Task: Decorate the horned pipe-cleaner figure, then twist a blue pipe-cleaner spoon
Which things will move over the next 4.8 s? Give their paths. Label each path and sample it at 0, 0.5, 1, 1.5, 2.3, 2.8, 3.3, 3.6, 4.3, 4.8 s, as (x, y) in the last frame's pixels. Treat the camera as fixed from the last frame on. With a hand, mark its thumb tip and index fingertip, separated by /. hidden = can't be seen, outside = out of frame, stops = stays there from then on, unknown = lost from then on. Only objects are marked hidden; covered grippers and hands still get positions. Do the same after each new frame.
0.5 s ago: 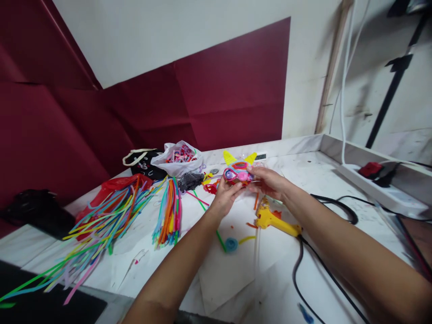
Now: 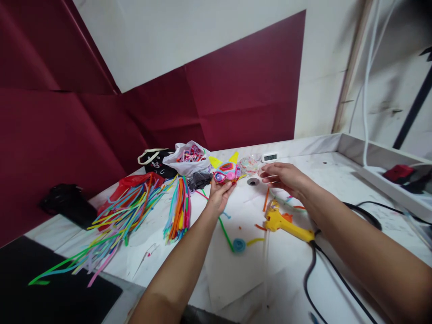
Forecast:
horned pipe-cleaner figure: (227, 171) (225, 172) (226, 173) (229, 174) (236, 181) (237, 182) (244, 181) (246, 175) stops
left hand: (232, 183)/(222, 174) (230, 185)/(220, 176) (232, 186)/(222, 174) (234, 186)/(226, 173) (232, 180)/(228, 174) (231, 178)/(236, 177) (232, 178)/(246, 177) (229, 177)/(242, 176) (239, 182)/(235, 178) (245, 185)/(241, 178)
right hand: (263, 170)/(262, 170) (255, 186)/(260, 184) (264, 189)/(261, 187) (261, 191)/(259, 191) (251, 194)/(254, 195) (247, 193)/(251, 175) (245, 195)/(248, 171) (248, 189)/(250, 174) (252, 177)/(253, 173) (245, 181)/(250, 178)

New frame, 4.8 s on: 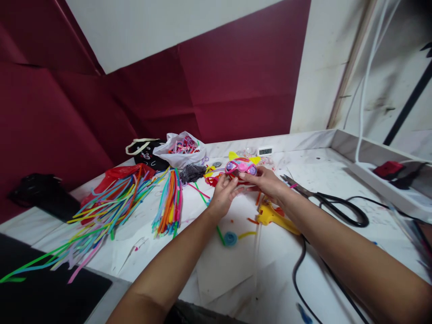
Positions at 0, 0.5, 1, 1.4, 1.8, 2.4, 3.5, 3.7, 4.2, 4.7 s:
horned pipe-cleaner figure: (242, 167) (239, 169) (240, 170) (236, 171) (227, 169) (221, 169) (231, 171) (232, 172) (239, 175) (242, 173)
left hand: (238, 178)/(235, 172) (234, 176)/(233, 174) (236, 180)/(233, 174) (232, 176)/(232, 171) (222, 172)/(224, 169) (221, 173)/(219, 169) (218, 172)/(226, 168) (222, 172)/(228, 168) (235, 177)/(232, 169) (237, 177)/(233, 171)
right hand: (239, 175)/(244, 171) (251, 171)/(248, 171) (249, 170)/(248, 171) (247, 170)/(246, 170) (249, 174)/(249, 173) (244, 186)/(245, 183) (250, 179)/(252, 175) (248, 178)/(251, 173) (240, 186)/(243, 168) (241, 184)/(245, 169)

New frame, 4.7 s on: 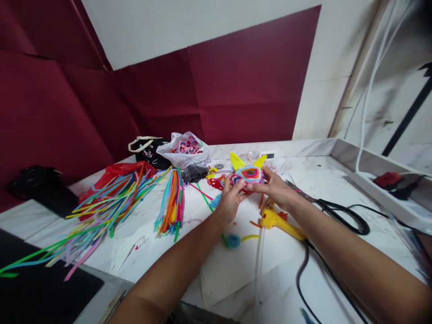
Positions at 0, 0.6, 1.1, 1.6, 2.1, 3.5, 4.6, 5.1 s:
horned pipe-cleaner figure: (248, 176) (262, 162) (261, 164) (267, 159) (259, 167) (244, 175) (242, 174) (237, 171)
left hand: (243, 179)/(239, 173) (234, 176)/(236, 175) (229, 173)/(230, 177) (203, 171)/(208, 179) (224, 172)/(224, 174) (240, 179)/(235, 175) (241, 179)/(236, 171) (232, 172)/(234, 168)
right hand: (248, 186)/(251, 172) (268, 165)/(263, 159) (267, 164)/(261, 162) (273, 158)/(268, 158) (262, 167)/(263, 165) (247, 184)/(249, 174) (245, 187)/(249, 175) (245, 185)/(250, 169)

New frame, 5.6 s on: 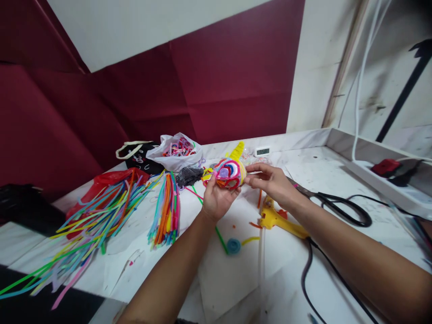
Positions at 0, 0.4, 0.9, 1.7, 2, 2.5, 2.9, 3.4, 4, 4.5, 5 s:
horned pipe-cleaner figure: (229, 172) (229, 172) (233, 171) (241, 177) (244, 174) (249, 169) (246, 172) (242, 172) (237, 170) (229, 169) (228, 169)
left hand: (214, 172)/(227, 166) (214, 172)/(230, 167) (239, 182)/(223, 169) (252, 192)/(227, 169) (236, 181)/(226, 168) (230, 178)/(230, 175) (243, 184)/(233, 168) (242, 184)/(232, 167) (233, 179)/(232, 172) (225, 177)/(226, 172) (224, 176)/(225, 170)
right hand: (244, 180)/(245, 171) (242, 180)/(245, 168) (240, 186)/(248, 165) (242, 178)/(245, 172) (245, 175)/(247, 171) (253, 166)/(252, 167) (251, 169)/(248, 169) (248, 168)/(244, 173) (251, 168)/(247, 173) (248, 179)/(246, 182) (245, 208)/(244, 209)

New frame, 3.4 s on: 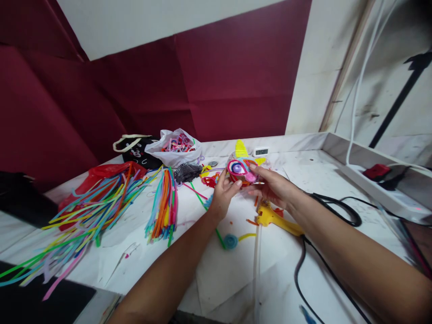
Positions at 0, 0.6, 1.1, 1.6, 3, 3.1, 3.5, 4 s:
horned pipe-cleaner figure: (242, 170) (237, 168) (229, 166) (228, 166) (223, 164) stops
blue pipe-cleaner coil: (230, 241) (230, 241) (230, 241) (230, 241) (243, 203) (245, 202) (242, 192) (233, 196)
left hand: (242, 181)/(232, 165) (233, 176)/(232, 169) (225, 174)/(226, 169) (224, 173)/(225, 167) (219, 171)/(219, 167) (219, 171)/(219, 167) (219, 171)/(218, 167) (218, 171)/(216, 166)
right hand: (248, 166)/(244, 170) (251, 166)/(247, 171) (247, 177)/(246, 180) (244, 204)/(243, 205) (242, 208)/(241, 203) (240, 208)/(242, 203) (235, 196)/(241, 199) (226, 199)/(227, 198)

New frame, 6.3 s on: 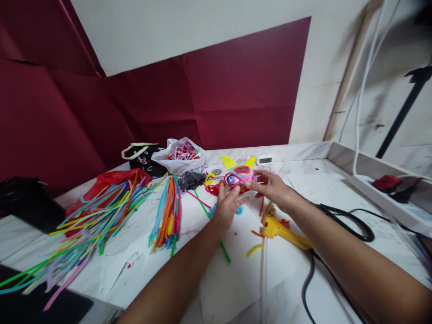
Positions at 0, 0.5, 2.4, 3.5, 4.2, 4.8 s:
horned pipe-cleaner figure: (240, 176) (240, 180) (241, 180) (234, 187) (242, 194) (243, 195)
left hand: (240, 186)/(230, 177) (233, 181)/(233, 181) (228, 179)/(235, 175) (221, 178)/(230, 176) (228, 181)/(237, 181) (228, 183)/(237, 182)
right hand: (242, 183)/(245, 174) (245, 181)/(249, 176) (244, 187)/(249, 175) (243, 192)/(250, 171) unknown

